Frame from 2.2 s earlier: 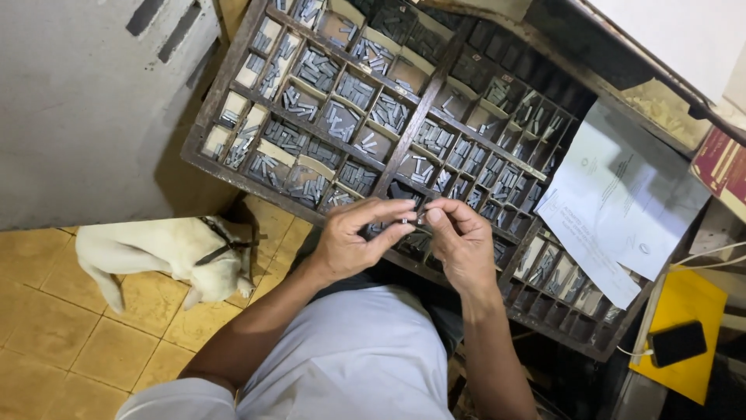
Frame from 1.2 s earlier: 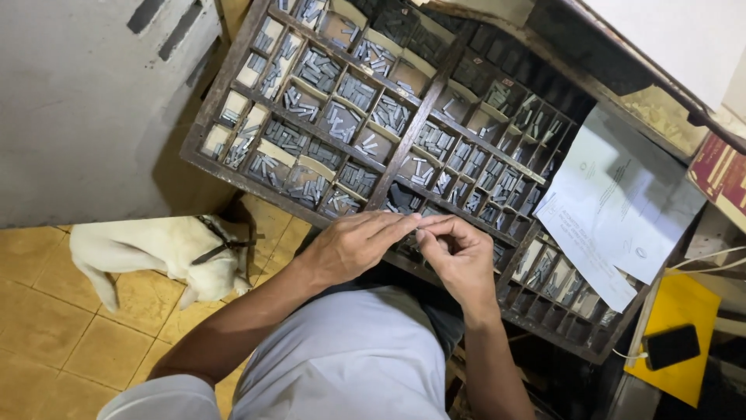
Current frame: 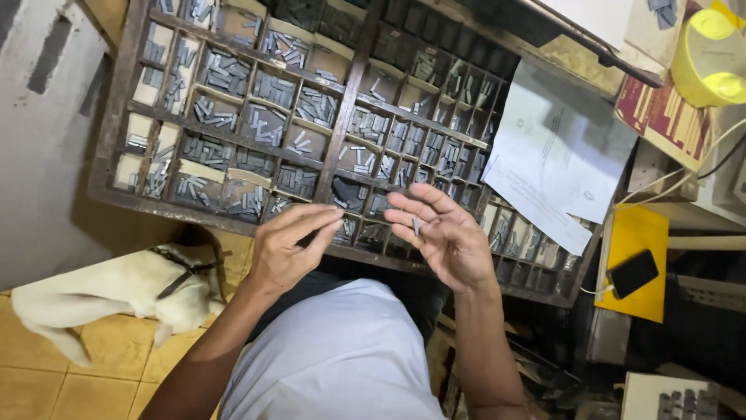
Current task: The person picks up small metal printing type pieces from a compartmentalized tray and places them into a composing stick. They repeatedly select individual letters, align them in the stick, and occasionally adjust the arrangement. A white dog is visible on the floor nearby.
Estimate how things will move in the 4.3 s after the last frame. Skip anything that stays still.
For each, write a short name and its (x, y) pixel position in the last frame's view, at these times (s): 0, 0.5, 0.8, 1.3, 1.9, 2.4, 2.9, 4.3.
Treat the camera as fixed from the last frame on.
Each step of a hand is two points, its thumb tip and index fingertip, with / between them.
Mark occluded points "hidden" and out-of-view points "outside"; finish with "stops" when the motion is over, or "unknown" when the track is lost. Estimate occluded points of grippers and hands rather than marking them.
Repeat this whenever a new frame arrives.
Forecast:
small bunch of metal type pieces: (342, 218) (380, 224) (382, 220) (375, 215) (372, 217) (505, 74) outside outside
left hand: (339, 222)/(343, 217) (380, 228)/(382, 207) (380, 222)/(383, 201) (368, 215)/(379, 203) (362, 227)/(375, 200) (371, 176)/(366, 130) outside outside
right hand: (425, 231)/(411, 188) (402, 215)/(421, 173) (393, 216)/(424, 180) (383, 217)/(381, 211) (373, 223)/(372, 221) (515, 93)/(510, 93) outside (679, 14)/outside

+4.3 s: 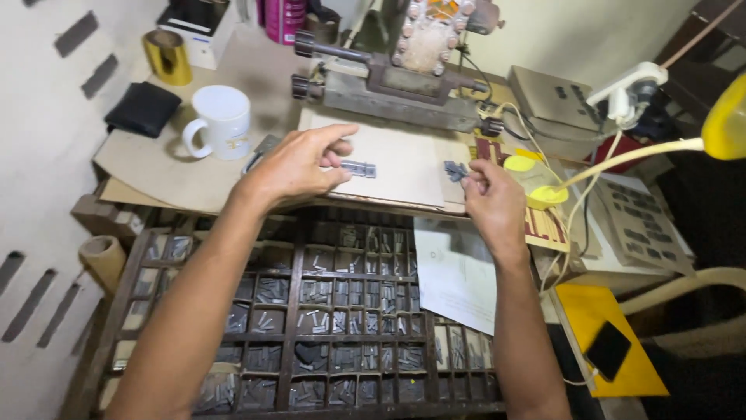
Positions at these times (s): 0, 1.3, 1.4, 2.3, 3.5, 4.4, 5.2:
left hand: (345, 179)/(357, 131) (349, 177)/(362, 154) (349, 178)/(352, 169) (295, 223)/(289, 182) (224, 352)/(222, 347) (245, 419)/(242, 419) (301, 410)/(311, 391)
right hand: (465, 182)/(469, 166) (371, 178)/(365, 154) (366, 180)/(365, 158) unknown

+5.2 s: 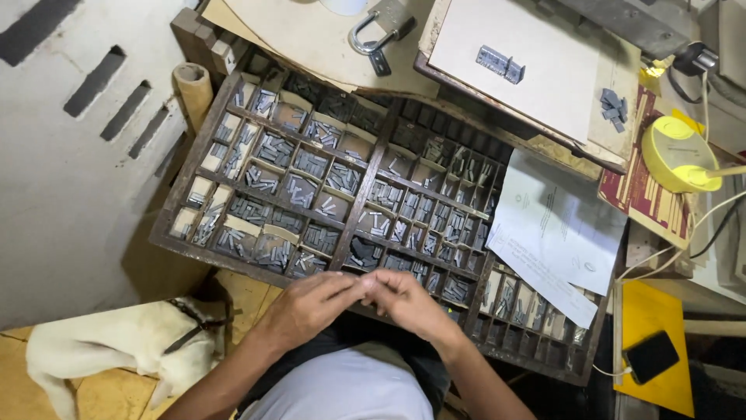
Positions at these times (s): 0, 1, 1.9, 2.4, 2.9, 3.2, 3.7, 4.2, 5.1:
thin metal type piece: (362, 283) (403, 219) (377, 252) (336, 253) (222, 272) (203, 264) (200, 258) (269, 270) (288, 274)
thin metal type piece: hidden hidden hidden hidden hidden hidden (256, 242) (293, 263) (321, 265)
left hand: (351, 293)/(366, 280) (363, 255)/(364, 240) (372, 256)/(369, 242) (322, 270)/(332, 253) (217, 287)/(224, 268) (199, 276)/(203, 258) (201, 266)/(200, 255) (271, 273)/(265, 259) (292, 279)/(285, 261)
right hand: (364, 287)/(354, 290) (410, 223)/(407, 212) (389, 258)/(386, 252) (343, 257)/(338, 253) (221, 207)/(220, 202) (226, 208)/(233, 210) (259, 233)/(252, 230) (303, 264)/(299, 243) (332, 258)/(324, 259)

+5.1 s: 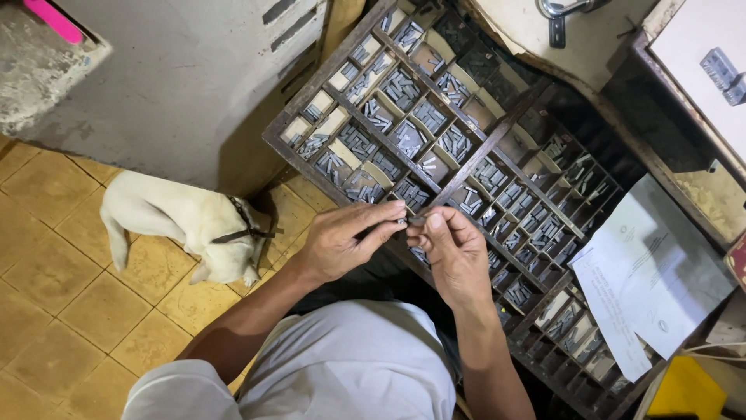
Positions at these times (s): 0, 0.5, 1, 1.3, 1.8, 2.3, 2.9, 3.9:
thin metal type piece: (401, 218) (410, 229) (416, 229) (419, 233) (439, 242) (451, 224) (453, 224) (422, 208)
thin metal type piece: (417, 220) (412, 231) (417, 231) (420, 234) (439, 244) (450, 226) (453, 225) (422, 210)
left hand: (400, 224)/(406, 204) (410, 229)/(413, 210) (414, 232)/(420, 208) (412, 232)/(422, 212) (437, 245)/(445, 234) (449, 226)/(454, 219) (453, 228)/(457, 219) (419, 210)/(426, 200)
right hand: (432, 218)/(422, 215) (420, 223)/(402, 220) (421, 226)/(406, 227) (436, 233)/(421, 219) (442, 251)/(442, 228) (497, 276)/(492, 269) (490, 275)/(486, 269) (487, 220)/(489, 215)

